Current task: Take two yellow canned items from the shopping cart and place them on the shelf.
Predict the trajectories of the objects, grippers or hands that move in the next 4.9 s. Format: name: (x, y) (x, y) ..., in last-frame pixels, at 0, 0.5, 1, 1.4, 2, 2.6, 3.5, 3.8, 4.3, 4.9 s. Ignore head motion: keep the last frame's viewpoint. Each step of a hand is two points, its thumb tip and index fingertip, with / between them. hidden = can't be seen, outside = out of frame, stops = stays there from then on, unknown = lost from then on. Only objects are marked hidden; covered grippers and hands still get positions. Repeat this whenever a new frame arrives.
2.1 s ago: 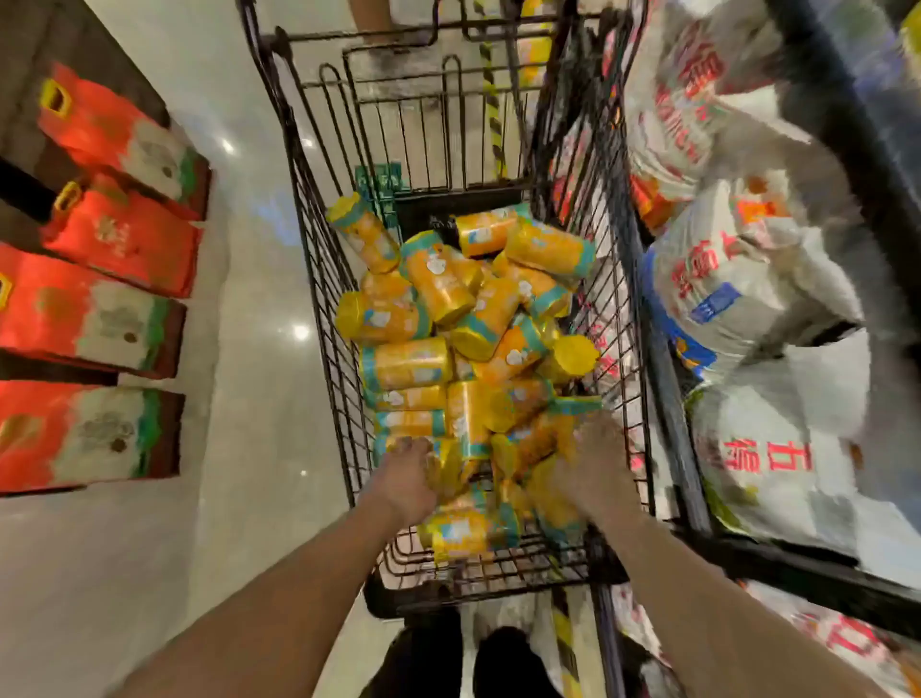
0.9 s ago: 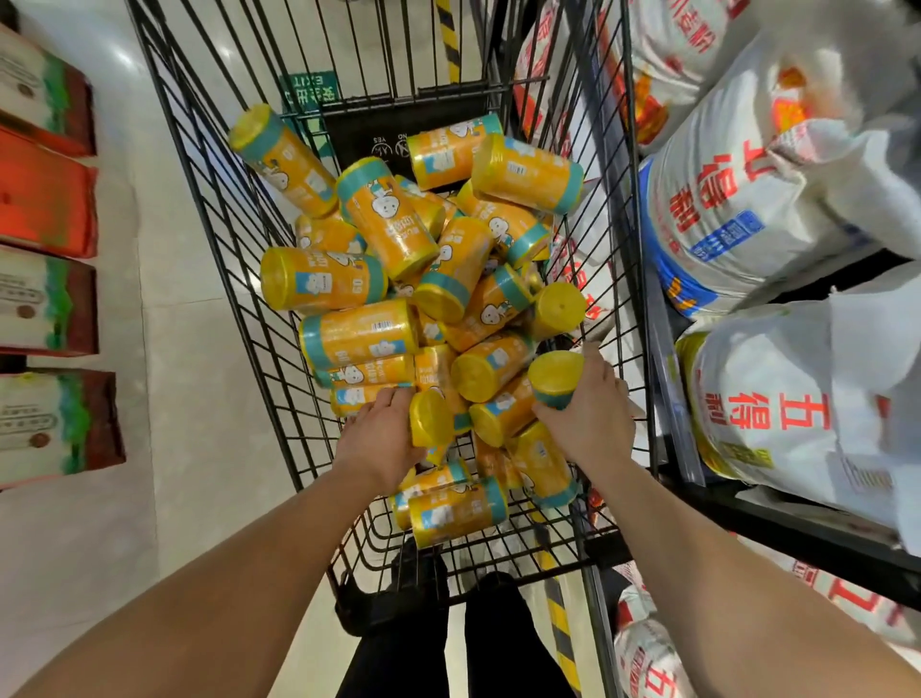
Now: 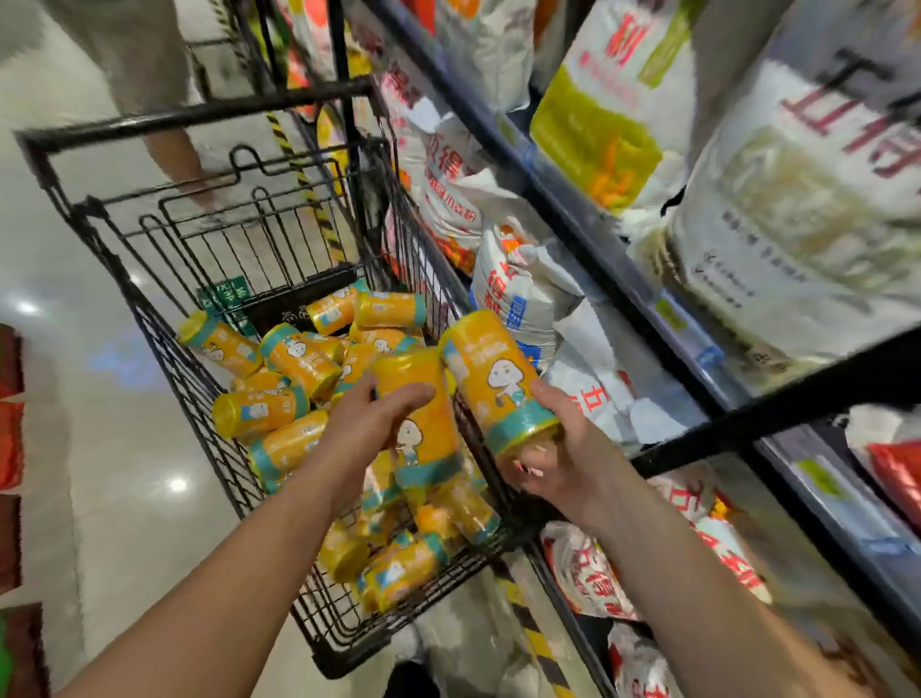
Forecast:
yellow can with teal band: (419, 417) (664, 472) hidden hidden hidden hidden hidden hidden hidden hidden
yellow can with teal band: (498, 383) outside hidden hidden hidden hidden hidden hidden hidden hidden
left hand: (430, 379)/(386, 363) (723, 445)/(693, 405) unknown
right hand: (520, 389)/(503, 398) outside/(837, 499) unknown

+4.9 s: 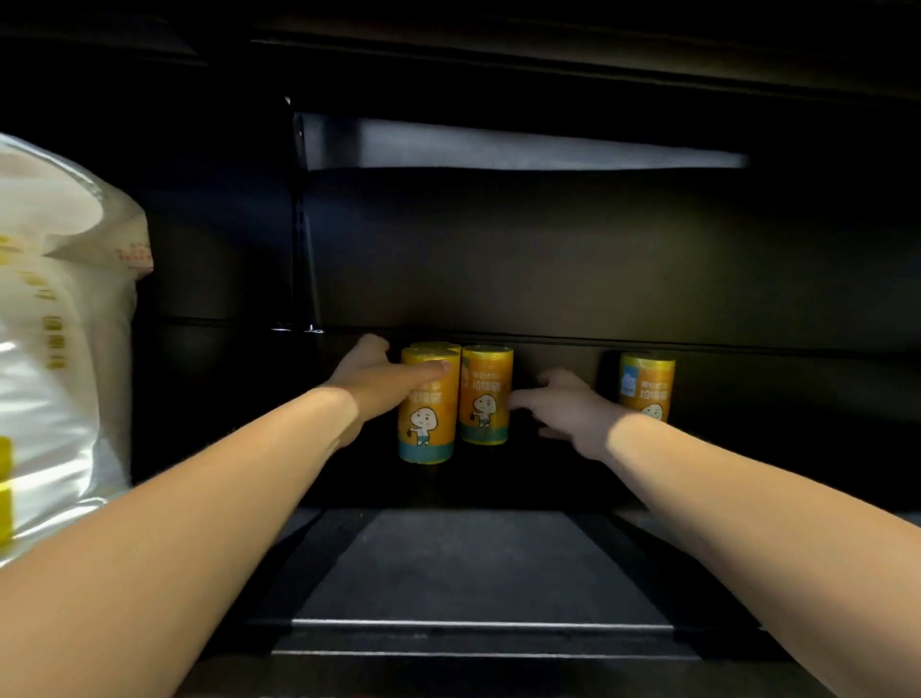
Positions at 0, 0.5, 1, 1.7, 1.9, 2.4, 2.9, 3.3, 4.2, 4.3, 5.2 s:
left hand: (450, 358)/(388, 338) (419, 449)/(382, 384) outside unknown
right hand: (502, 398)/(536, 377) (511, 435)/(525, 390) outside unknown

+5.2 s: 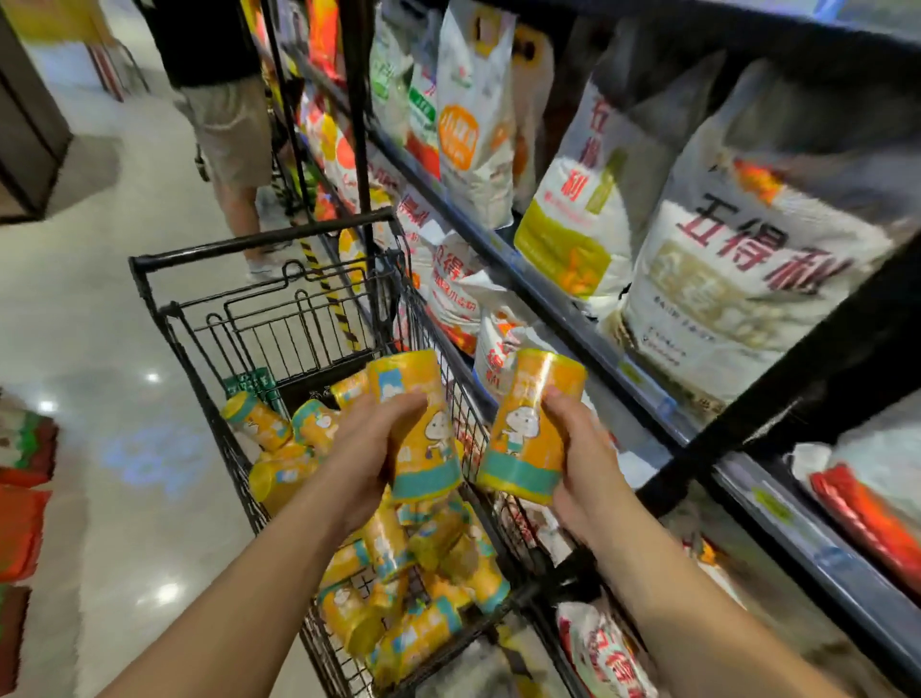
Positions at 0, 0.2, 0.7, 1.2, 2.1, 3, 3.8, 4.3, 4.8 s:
yellow can with teal band: (414, 426) (486, 415) outside hidden hidden outside outside outside outside
yellow can with teal band: (531, 425) (614, 431) outside hidden hidden outside outside hidden hidden
left hand: (439, 402)/(423, 394) (519, 392)/(500, 373) outside unknown
right hand: (539, 396)/(527, 389) (596, 413)/(603, 393) outside unknown

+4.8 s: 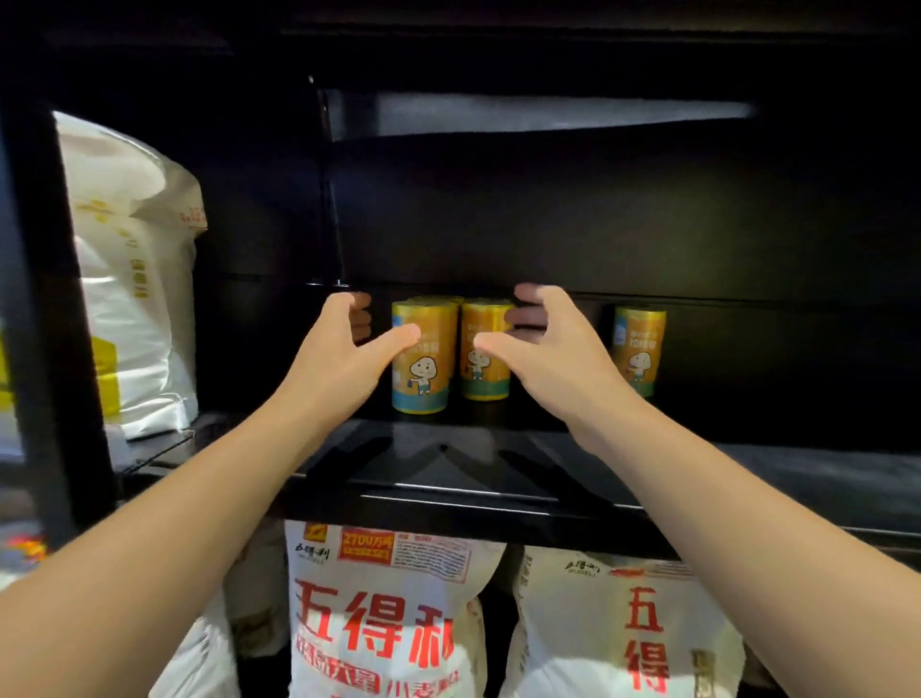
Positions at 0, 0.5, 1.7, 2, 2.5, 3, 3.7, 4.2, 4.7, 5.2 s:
left hand: (415, 326)/(371, 294) (293, 663)/(288, 587) unknown
right hand: (472, 329)/(513, 278) (385, 668)/(391, 602) outside outside outside outside outside outside outside outside/(106, 675)

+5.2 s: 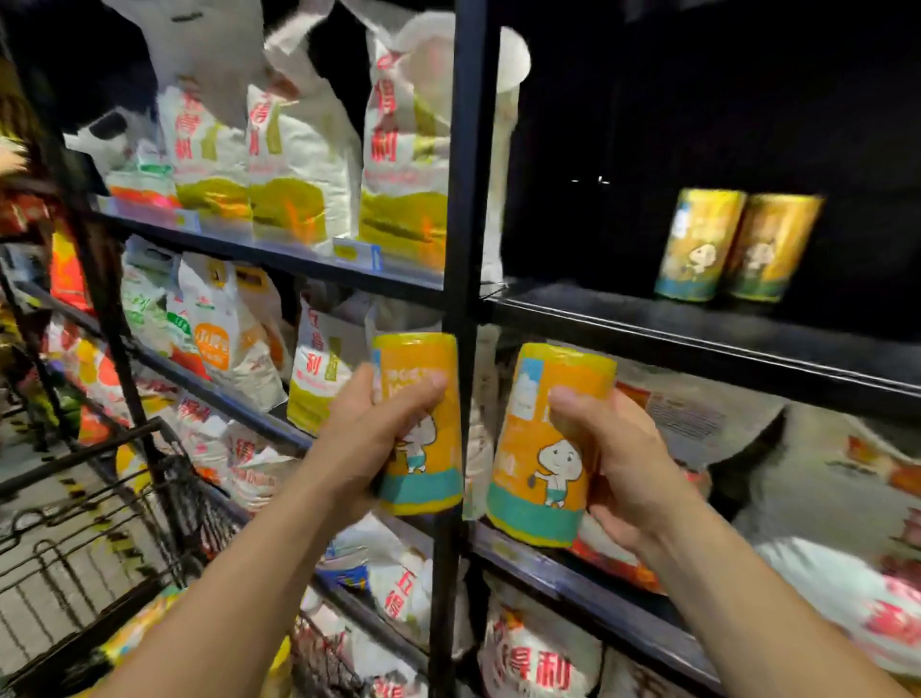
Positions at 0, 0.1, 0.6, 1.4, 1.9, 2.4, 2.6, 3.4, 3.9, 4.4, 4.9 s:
yellow can with teal band: (417, 422) (470, 392) (719, 245) (690, 243) (701, 253) stops
yellow can with teal band: (550, 443) (620, 420) outside (836, 223) (780, 238) (766, 243) (766, 246) (785, 251) (785, 251) hidden hidden
left hand: (452, 383)/(430, 375) (510, 351)/(479, 345) (796, 196)/(729, 196) (730, 218)/(710, 207) (743, 225)/(722, 214) (728, 222)/(712, 211) (726, 225)/(721, 219) (736, 186)/(668, 161) (640, 321)/(618, 283) (346, 519)/(336, 490) (147, 691)/(135, 680)
right hand: (543, 402)/(529, 385) (611, 385)/(590, 358) (915, 238)/(860, 228) (806, 179)/(847, 169) (767, 214)/(789, 199) (753, 222)/(777, 210) (748, 221)/(769, 214) (814, 191)/(871, 144) (707, 343)/(723, 297) (407, 521)/(401, 489) (242, 635)/(235, 605)

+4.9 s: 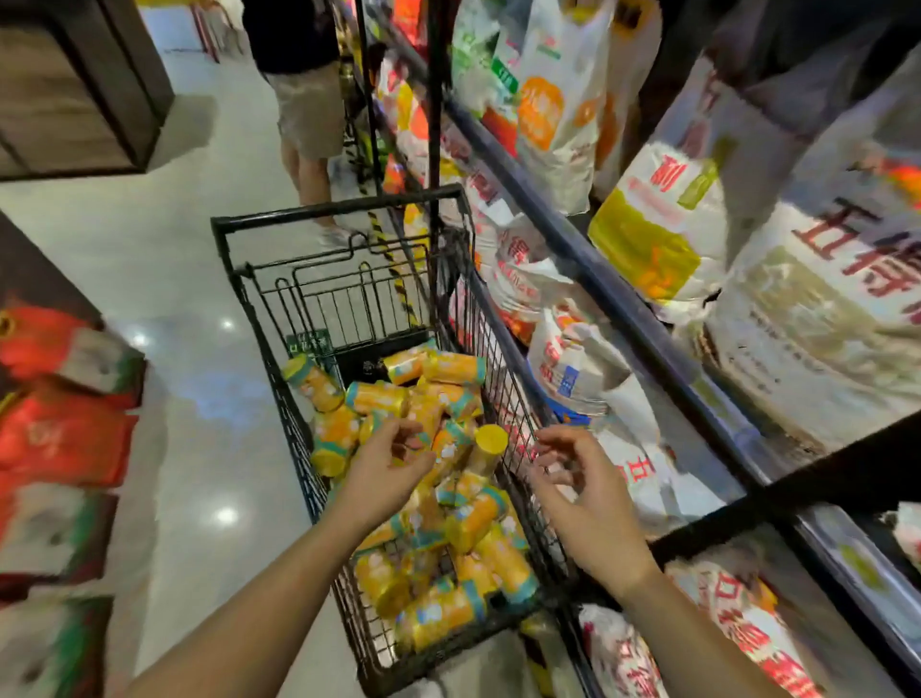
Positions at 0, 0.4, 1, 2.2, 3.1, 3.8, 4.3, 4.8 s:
yellow can with teal band: (423, 417) (423, 417) (423, 417) (403, 429) (431, 394) (915, 347) hidden hidden
yellow can with teal band: (448, 449) (448, 449) (448, 449) (445, 442) (525, 408) outside hidden hidden
left hand: (432, 451)/(424, 435) (391, 469)/(379, 462) (411, 427)/(390, 427) (413, 431)/(395, 445) (463, 436)/(427, 386) outside/(883, 273) unknown
right hand: (526, 470)/(532, 441) (467, 460)/(474, 443) (442, 439)/(453, 447) (439, 430)/(458, 431) (537, 425)/(508, 426) outside unknown

